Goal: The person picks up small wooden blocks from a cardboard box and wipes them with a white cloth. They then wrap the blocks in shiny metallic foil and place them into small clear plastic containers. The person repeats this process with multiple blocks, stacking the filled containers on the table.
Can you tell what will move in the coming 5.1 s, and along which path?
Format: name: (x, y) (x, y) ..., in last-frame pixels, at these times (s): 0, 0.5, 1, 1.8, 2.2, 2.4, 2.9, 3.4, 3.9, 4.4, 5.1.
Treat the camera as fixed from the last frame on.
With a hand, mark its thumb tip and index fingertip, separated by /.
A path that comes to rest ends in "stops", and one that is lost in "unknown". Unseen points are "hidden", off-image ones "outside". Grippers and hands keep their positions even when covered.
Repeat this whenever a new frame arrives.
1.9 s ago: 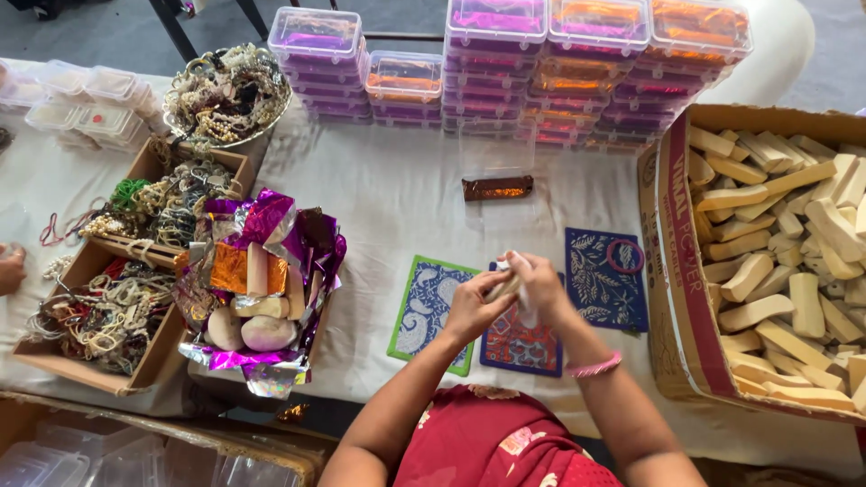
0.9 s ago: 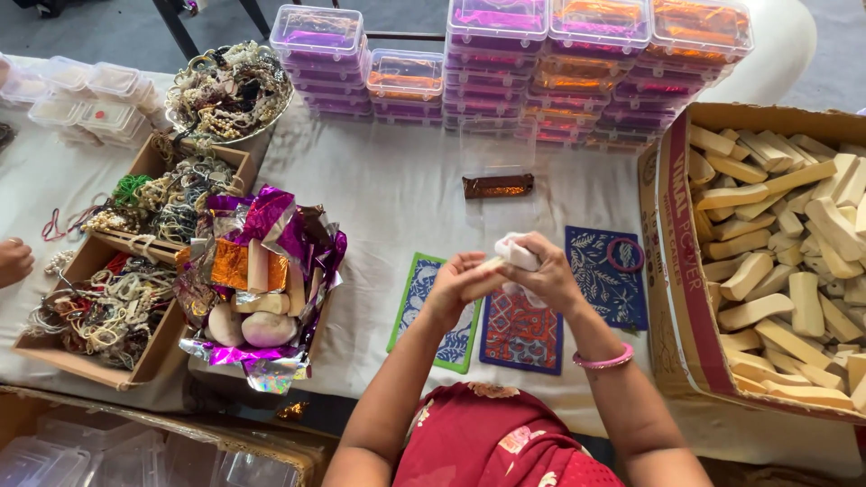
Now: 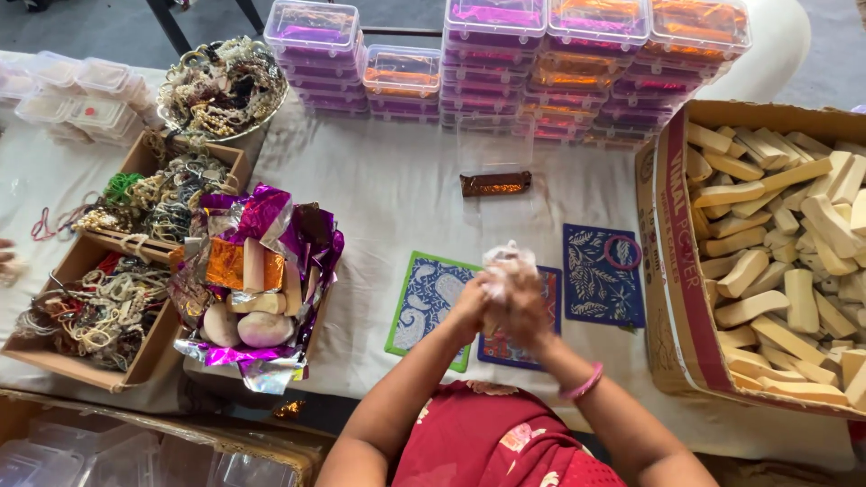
white cloth: (506, 266) (587, 221) stops
pair of small wooden blocks: (492, 311) (482, 306) (471, 301) (476, 305) (478, 260) (469, 273) (469, 304) (474, 296) (470, 311) (475, 292) (483, 292)
purple and silver foil sheet: hidden hidden (253, 219) (457, 264) (471, 281) (453, 288) (437, 267) (468, 301) (466, 287) (463, 269) (462, 263)
left hand: (483, 274)/(504, 270) (487, 299)/(505, 273) (273, 243)/(243, 243) (451, 266)/(455, 265) (451, 267)/(463, 262) (438, 265)/(455, 257) (424, 263)/(428, 263) (445, 262)/(448, 262) (421, 246)/(425, 245) (470, 282)/(463, 274) (469, 310)/(471, 283)
right hand: (492, 295)/(486, 279) (519, 266)/(532, 234) (508, 292)/(515, 269) (492, 314)/(488, 294) (487, 281)/(484, 252) (478, 289)/(476, 264) (479, 319)/(471, 291) (483, 315)/(477, 283) (484, 322)/(473, 298) (486, 306)/(478, 284) (492, 313)/(496, 296)

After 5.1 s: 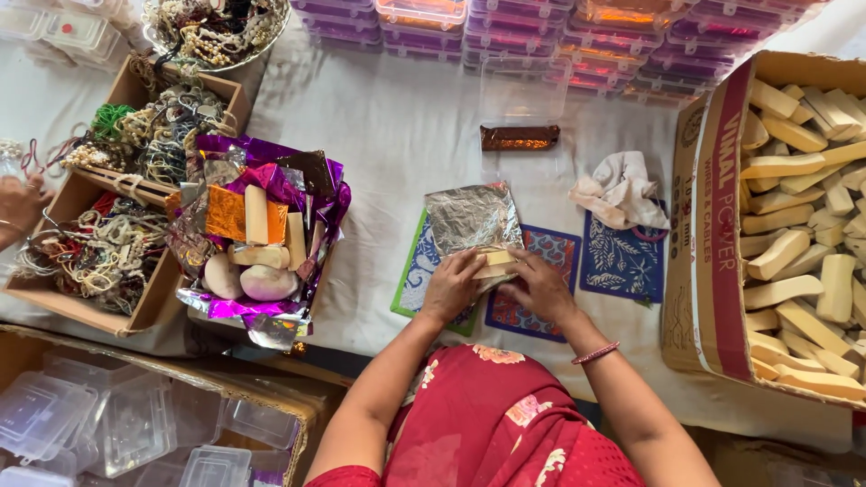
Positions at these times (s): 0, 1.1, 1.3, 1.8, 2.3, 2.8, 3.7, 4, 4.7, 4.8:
left hand: (479, 282)/(483, 255) (477, 252)/(472, 250) (478, 251)/(471, 252) (475, 244)/(468, 237) (482, 265)/(482, 247) (476, 269)/(478, 249) (482, 271)/(474, 253) (487, 274)/(475, 245) (476, 252)/(473, 248) (472, 249)/(473, 244)
right hand: (503, 288)/(510, 270) (507, 251)/(505, 243) (491, 269)/(484, 255) (494, 268)/(481, 245) (496, 264)/(483, 238) (498, 253)/(501, 237) (493, 261)/(495, 249) (489, 260)/(491, 251) (483, 273)/(490, 257) (490, 273)/(491, 256)

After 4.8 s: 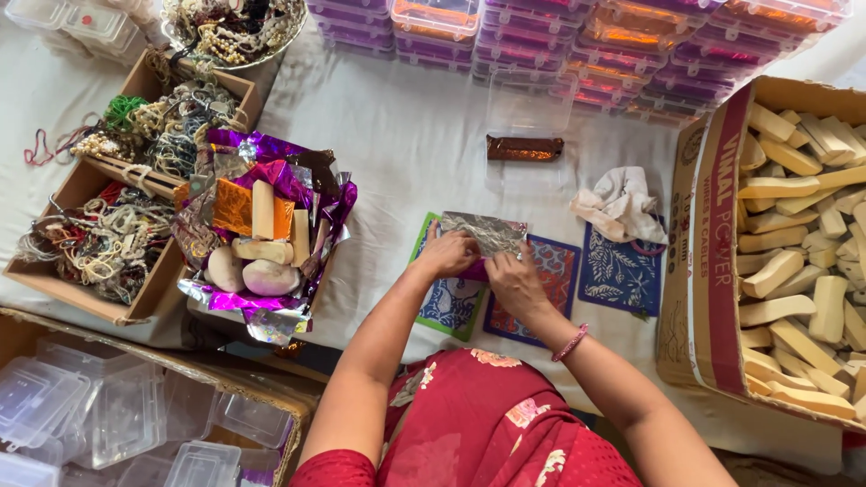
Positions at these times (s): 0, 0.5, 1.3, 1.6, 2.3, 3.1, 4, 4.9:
left hand: (474, 256)/(475, 251) (481, 254)/(474, 243) (483, 253)/(473, 244) (479, 240)/(473, 234) (472, 234)/(473, 233) (471, 235)/(474, 234) (474, 252)/(474, 244) (468, 250)/(473, 246)
right hand: (492, 280)/(493, 263) (494, 262)/(486, 243) (492, 259)/(490, 245) (494, 250)/(489, 235) (494, 248)/(496, 227) (496, 234)/(498, 235) (495, 255)/(492, 234) (486, 263)/(488, 252)

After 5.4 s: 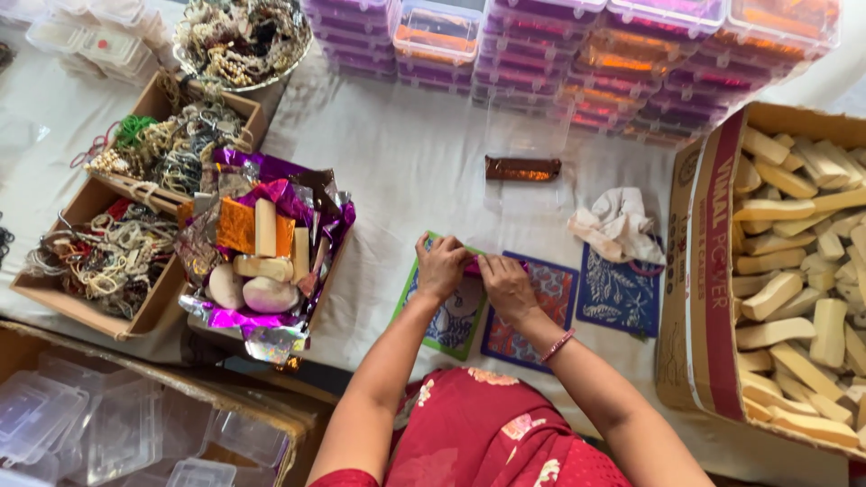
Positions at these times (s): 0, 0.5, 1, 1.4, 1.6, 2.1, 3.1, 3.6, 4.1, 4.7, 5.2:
white cloth: (616, 226) (616, 226) (616, 226) (616, 226) (616, 226) (616, 226) (616, 226) (616, 226) (616, 226) (622, 242) (599, 271)
purple and silver foil sheet: (475, 265) (504, 178) (503, 191) (519, 194) (519, 194) (505, 181) (418, 55) (426, 33) (437, 28) stops
clear plastic container with hinged lid: (522, 176) (522, 176) (522, 176) (522, 176) (520, 178) (505, 166) (415, 39) (426, 23) (439, 21) stops
left hand: (470, 258)/(468, 258) (435, 262)/(423, 245) (437, 262)/(427, 249) (439, 264)/(428, 251) (439, 262)/(428, 250) (437, 265)/(428, 254) (438, 269)/(428, 260) (436, 268)/(425, 258) (433, 266)/(424, 256) (446, 267)/(440, 256) (375, 243)/(364, 228)
right hand: (489, 275)/(482, 255) (522, 191)/(521, 166) (520, 201)/(514, 181) (584, 117)/(578, 114) (570, 142)/(561, 150) (511, 199)/(505, 190) (428, 77)/(419, 63) (432, 48)/(429, 43) (401, 116)/(400, 79) (644, 268)/(639, 252) (674, 282)/(690, 264)

